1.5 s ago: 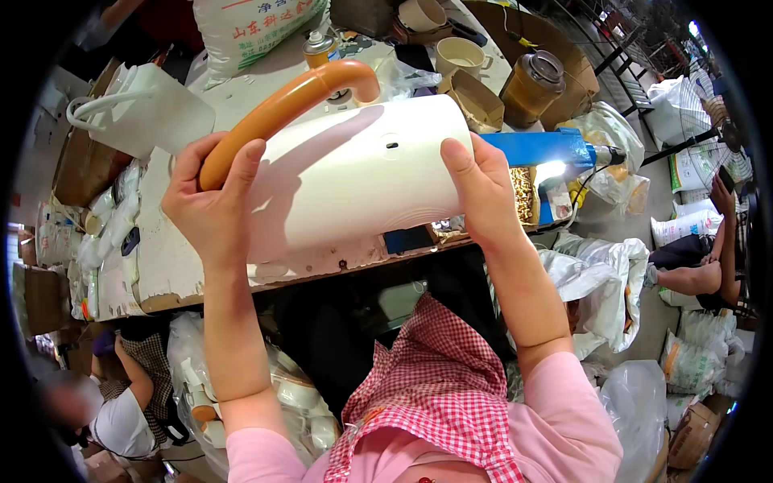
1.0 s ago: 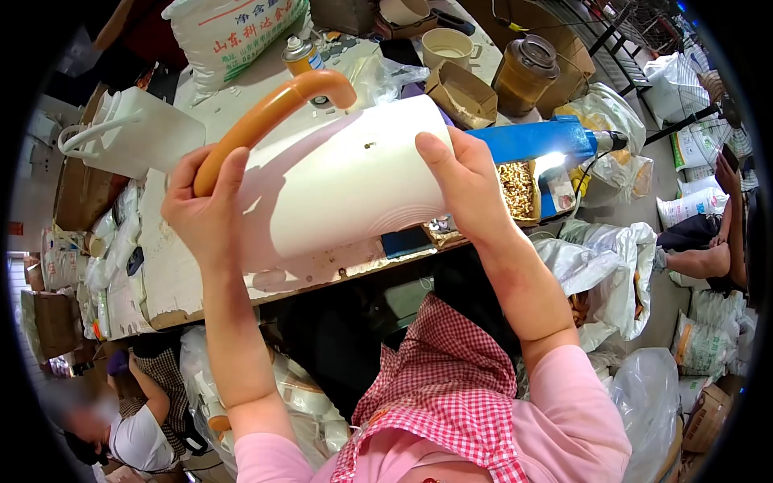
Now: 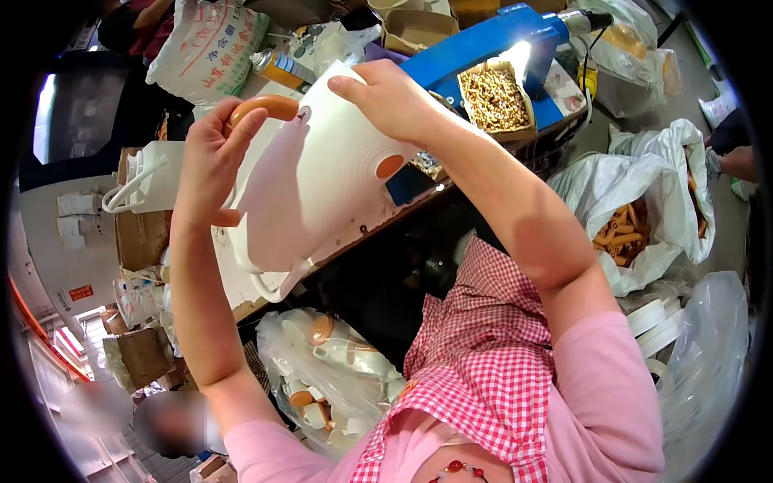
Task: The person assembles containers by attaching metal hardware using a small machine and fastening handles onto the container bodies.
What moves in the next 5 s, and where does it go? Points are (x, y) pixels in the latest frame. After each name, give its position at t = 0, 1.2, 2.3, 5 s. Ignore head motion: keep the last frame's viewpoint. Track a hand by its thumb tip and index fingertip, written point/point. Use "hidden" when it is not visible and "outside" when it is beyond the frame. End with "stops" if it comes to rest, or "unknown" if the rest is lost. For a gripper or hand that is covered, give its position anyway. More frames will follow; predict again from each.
white thermos body with orange handle: (316, 169) (327, 162) (327, 195) (383, 403)
left hand: (267, 113)/(264, 120) (280, 119)/(265, 126) (239, 160)/(238, 149) (387, 376)/(377, 356)
right hand: (334, 82)/(345, 94) (335, 82)/(343, 92) (595, 265)/(603, 249) (403, 315)/(367, 277)

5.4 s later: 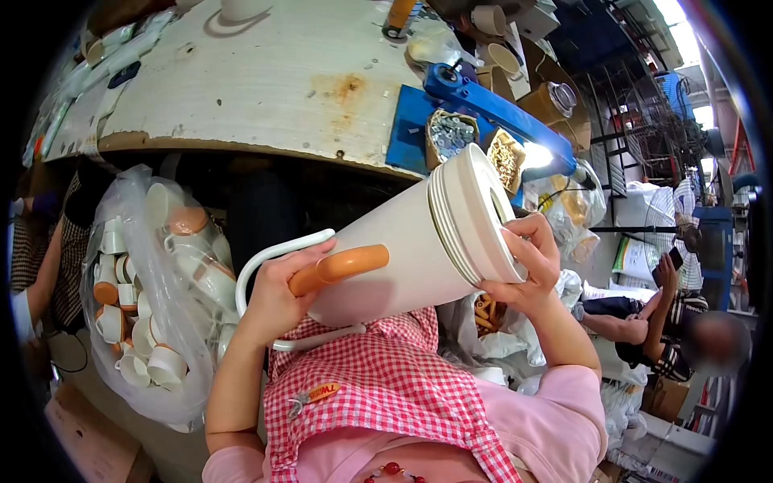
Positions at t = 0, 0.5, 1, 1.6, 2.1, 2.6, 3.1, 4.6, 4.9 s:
white thermos body with orange handle: (380, 257) (400, 256) (387, 242) (394, 297) (64, 92) hidden hidden hidden hidden
white plastic base ring: (486, 215) (487, 225) (467, 198) (492, 264) (172, 93) (151, 91) stops
plain white thermos body: (244, 8) (244, 8) (244, 8) (244, 8) (244, 8) (244, 8) (235, 42) (359, 260) (360, 257)
small brass rivet: hidden hidden hidden hidden hidden hidden hidden (499, 151) (454, 69)
left hand: (324, 286)/(334, 253) (332, 289)/(344, 263) (346, 298)/(356, 258) (345, 312)/(361, 293) (114, 102)/(114, 97) (201, 2)/outside unknown
right hand: (474, 287)/(497, 228) (477, 280)/(495, 231) (489, 210)/(480, 198) (502, 168)/(450, 152) (485, 221)/(466, 207) (383, 228)/(375, 220) (331, 157)/(319, 151) (508, 141)/(510, 138) (477, 61)/(472, 56)

